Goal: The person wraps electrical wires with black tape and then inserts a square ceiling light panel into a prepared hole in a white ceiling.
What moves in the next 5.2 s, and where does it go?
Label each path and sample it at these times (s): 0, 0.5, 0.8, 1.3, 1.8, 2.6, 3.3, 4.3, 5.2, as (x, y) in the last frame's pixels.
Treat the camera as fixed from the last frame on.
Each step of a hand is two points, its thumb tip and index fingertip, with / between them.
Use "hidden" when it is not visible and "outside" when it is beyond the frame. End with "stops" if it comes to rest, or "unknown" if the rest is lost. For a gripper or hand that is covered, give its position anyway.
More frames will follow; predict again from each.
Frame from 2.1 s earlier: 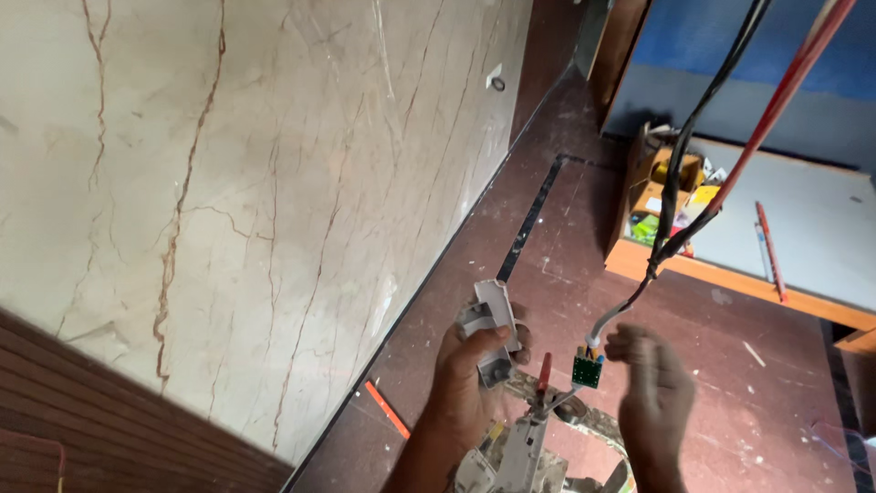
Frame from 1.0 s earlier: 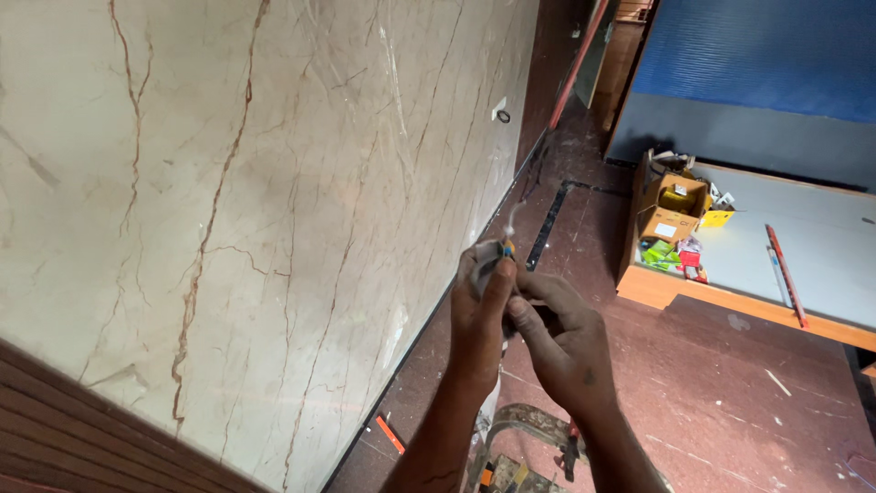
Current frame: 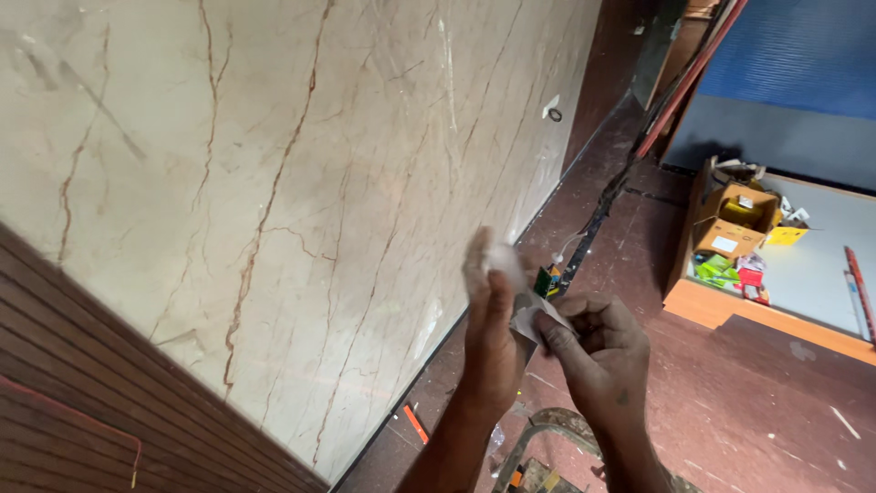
grey plastic LED driver casing: (516, 293) (502, 306) (489, 309) (474, 295) (466, 297) (485, 302) (486, 306) (520, 285) (538, 292)
small green circuit board: (549, 282) (542, 290) (538, 297) (512, 288) (513, 302) (518, 304) (520, 309) (543, 286) hidden
red and black electrical wires: (631, 164) (625, 170) (613, 176) (575, 165) (591, 162) (594, 153) (596, 155) (610, 163) (671, 182)
white square ceiling light panel: (532, 424) (518, 413) (510, 413) (498, 429) (503, 437) (512, 456) (501, 478) hidden hidden
left hand: (483, 281)/(487, 237) (519, 335)/(516, 287) (484, 317)/(490, 279) (474, 297)/(476, 262) (433, 282)/(450, 251) (483, 298)/(497, 257) (481, 308)/(496, 260) (539, 297)/(540, 270) (573, 316)/(553, 291)
right hand: (544, 320)/(558, 307) (528, 319)/(533, 316) (545, 317)/(536, 302) (516, 317)/(523, 290) (522, 328)/(523, 301) (524, 335)/(532, 303) (523, 340)/(533, 311) (553, 315)/(558, 300) (546, 310)/(573, 275)

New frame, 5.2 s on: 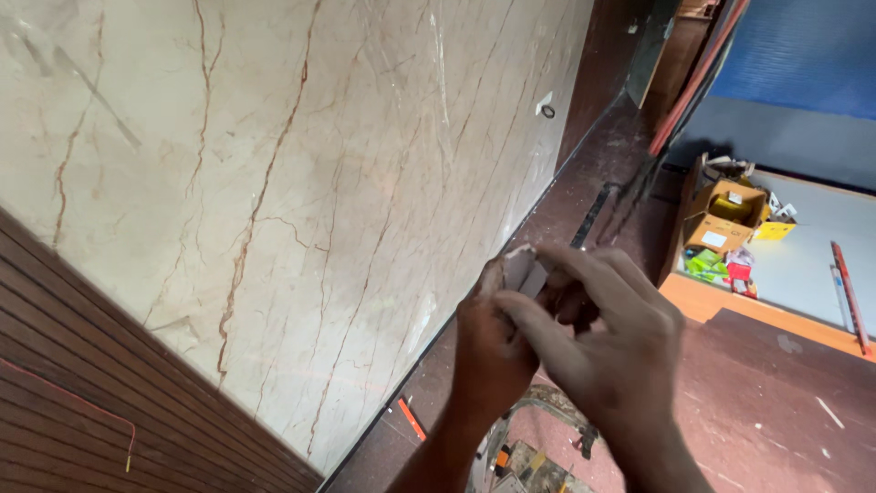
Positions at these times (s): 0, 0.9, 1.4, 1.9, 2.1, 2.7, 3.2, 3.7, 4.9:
grey plastic LED driver casing: (521, 274) (518, 244) (529, 252) (537, 242) (532, 242) (521, 254) (533, 250) stops
red and black electrical wires: (647, 167) (639, 135) (544, 112) (551, 115) (554, 122) (534, 120) (572, 118) (585, 128) (591, 121)
white square ceiling light panel: hidden (488, 450) (488, 375) (487, 442) (497, 438) (526, 427) (529, 432) (531, 438) (499, 444)
left hand: (555, 297)/(537, 274) (523, 244)/(506, 215) (511, 233)/(517, 226) (517, 243)/(543, 239) (516, 246)/(542, 243) (504, 251)/(530, 239) (496, 256)/(537, 239) (510, 260)/(534, 225) (520, 273)/(533, 232)
right hand: (528, 289)/(554, 255) (513, 263)/(520, 256) (556, 237)/(577, 212) (540, 256)/(565, 213) (533, 254)/(560, 214) (508, 281)/(534, 238) (522, 271)/(552, 232) (522, 273)/(551, 232) (540, 275)/(549, 240)

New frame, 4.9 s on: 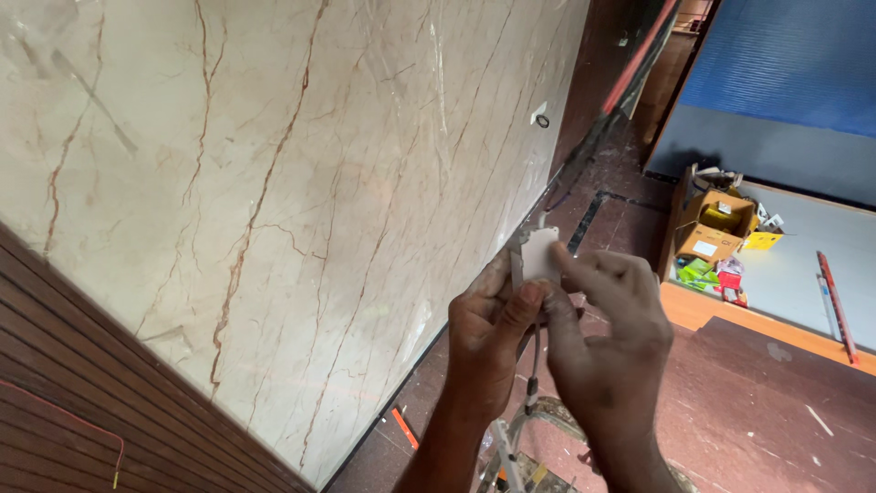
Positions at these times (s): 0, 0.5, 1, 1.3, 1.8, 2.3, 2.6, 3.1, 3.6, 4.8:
grey plastic LED driver casing: (538, 264) (557, 281) (556, 287) (555, 288) (558, 291) (551, 285) (546, 288) (523, 268) (522, 269) (513, 254)
red and black electrical wires: (598, 133) (645, 149) (643, 158) (674, 165) (687, 172) (657, 154) (642, 159) (559, 131) (549, 124) (524, 110)
white square ceiling light panel: (506, 459) (507, 462) (507, 465) (509, 469) (511, 476) (508, 475) (506, 474) (503, 473) (510, 454) (501, 480)
left hand: (528, 284)/(537, 242) (541, 284)/(554, 244) (553, 294)/(561, 257) (557, 302)/(560, 260) (561, 307)/(558, 258) (545, 299)/(556, 255) (541, 298)/(553, 260) (520, 272)/(533, 250) (520, 268)/(543, 265) (509, 250)/(530, 250)
right hand: (546, 287)/(556, 251) (577, 259)/(565, 230) (575, 259)/(557, 245) (585, 264)/(551, 250) (583, 275)/(559, 253) (586, 272)/(544, 244) (578, 277)/(550, 244) (545, 304)/(524, 297) (539, 322)/(523, 294) (536, 331)/(529, 321)

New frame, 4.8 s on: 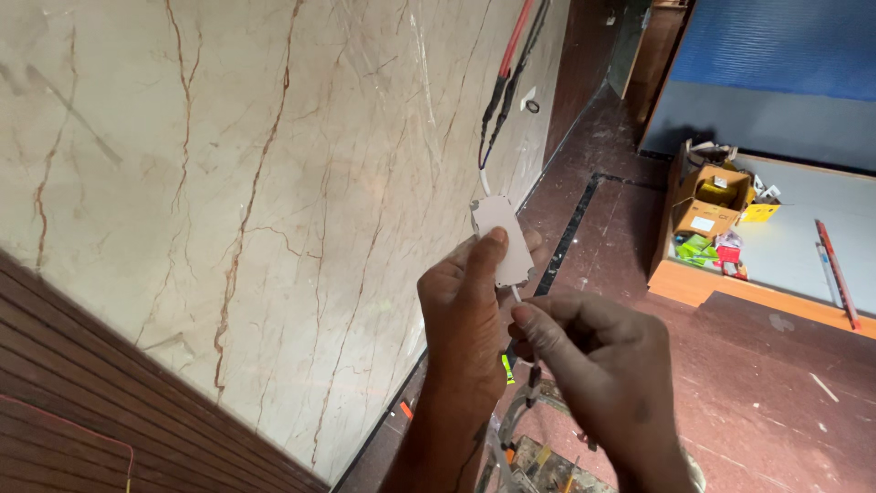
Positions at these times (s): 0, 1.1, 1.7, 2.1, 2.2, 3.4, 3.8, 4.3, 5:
grey plastic LED driver casing: (501, 241) (521, 236) (528, 244) (539, 233) (542, 232) (571, 220) (576, 237) (587, 248) (554, 225)
black electrical tape roll: hidden hidden hidden hidden hidden (628, 435) (622, 373) (637, 254) (602, 261)
red and black electrical wires: (502, 96) (513, 115) (532, 125) (537, 105) (541, 105) hidden (651, 102) (690, 135) (624, 85)
white square ceiling light panel: (500, 463) (549, 428) (500, 451) (535, 423) (533, 423) (528, 398) (513, 378) (518, 410) (526, 387)
left hand: (496, 237)/(518, 235) (539, 251)/(545, 226) (528, 252)/(547, 236) (536, 241)/(558, 233) (541, 240)/(558, 232) (567, 223)/(588, 212) (567, 243)/(582, 212) (579, 253)/(572, 198) (556, 229)/(556, 207)
right hand: (527, 316)/(521, 306) (562, 298)/(567, 284) (553, 297)/(539, 284) (558, 283)/(542, 269) (560, 282)/(545, 270) (630, 442)/(640, 419) (621, 392)/(626, 397) (622, 255)/(615, 246) (612, 290)/(611, 277)

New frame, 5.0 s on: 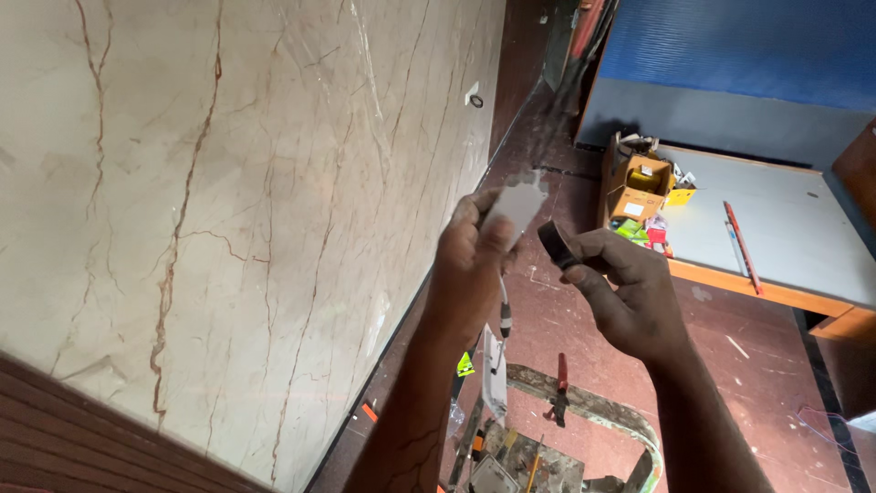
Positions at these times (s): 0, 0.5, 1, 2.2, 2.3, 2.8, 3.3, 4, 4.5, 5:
grey plastic LED driver casing: (512, 214) (527, 236) (526, 230) (504, 236) (505, 236) (504, 246) (499, 256) (496, 262) (506, 264) (514, 265)
black electrical tape roll: (557, 246) (559, 265) (560, 261) (556, 258) (560, 256) (555, 266) (556, 272) (557, 276) stops
red and black electrical wires: (571, 75) (637, 142) (623, 131) (541, 144) (541, 133) (538, 142) (536, 153) (520, 153) (538, 169) (576, 183)
white square ceiling light panel: (494, 374) (463, 399) (469, 390) (495, 374) (496, 373) (449, 388) (481, 383) (462, 399) (473, 396) (468, 410)
left hand: (514, 217)/(512, 196) (545, 253)/(525, 223) (546, 246)/(523, 218) (537, 251)/(520, 233) (536, 253)/(524, 240) (533, 268)/(530, 250) (533, 276)/(528, 264) (528, 280)/(527, 267) (537, 284)/(528, 273) (544, 273)/(530, 257)
right hand: (568, 274)/(566, 261) (579, 282)/(571, 266) (580, 276)/(575, 266) (579, 276)/(571, 260) (583, 276)/(575, 261) (580, 287)/(568, 270) (579, 288)/(571, 277) (575, 292)/(566, 282) (582, 295)/(571, 280) (579, 299)/(574, 286)

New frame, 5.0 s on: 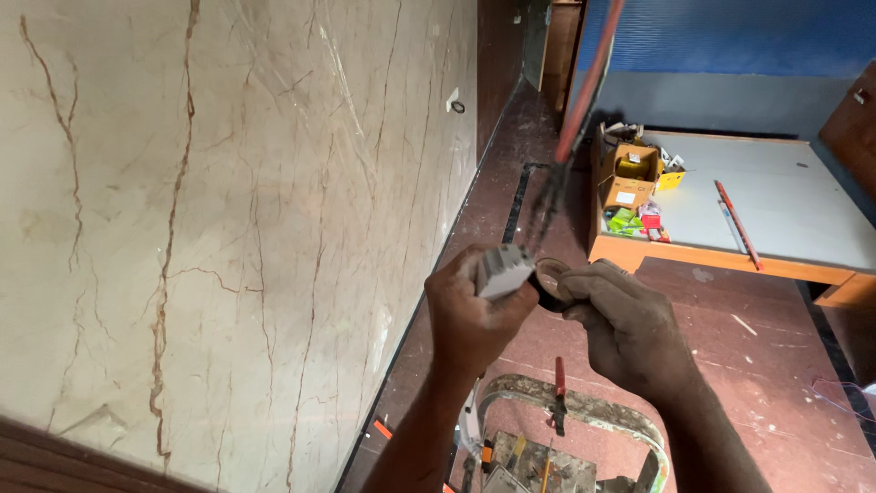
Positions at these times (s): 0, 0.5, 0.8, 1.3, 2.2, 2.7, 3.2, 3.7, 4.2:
grey plastic LED driver casing: (502, 273) (495, 267) (495, 258) (517, 261) (507, 237) (520, 226) (529, 249) (577, 288) (586, 336)
black electrical tape roll: (550, 285) (552, 284) (550, 291) (547, 228) (513, 283) (473, 248) (500, 243) (527, 269) (537, 304)
red and black electrical wires: (554, 185) (526, 170) (524, 166) (565, 164) (574, 150) (577, 139) (588, 140) (650, 173) (681, 209)
white square ceiling light panel: (469, 425) (489, 411) (467, 403) (502, 407) (468, 380) (464, 398) (488, 421) (480, 425) (509, 457)
left hand: (533, 278)/(518, 263) (533, 278)/(525, 271) (529, 269)/(516, 267) (515, 285)/(505, 249) (509, 247)/(494, 220) (501, 268)/(504, 252) (523, 271)/(526, 270) (558, 295)/(564, 293) (572, 357)/(578, 347)
right hand: (571, 301)/(564, 288) (573, 301)/(566, 285) (571, 310)/(562, 295) (564, 258)/(564, 255) (532, 313)/(523, 291) (493, 268)/(479, 244) (523, 261)/(546, 254) (556, 287)/(543, 254) (540, 321)/(536, 299)

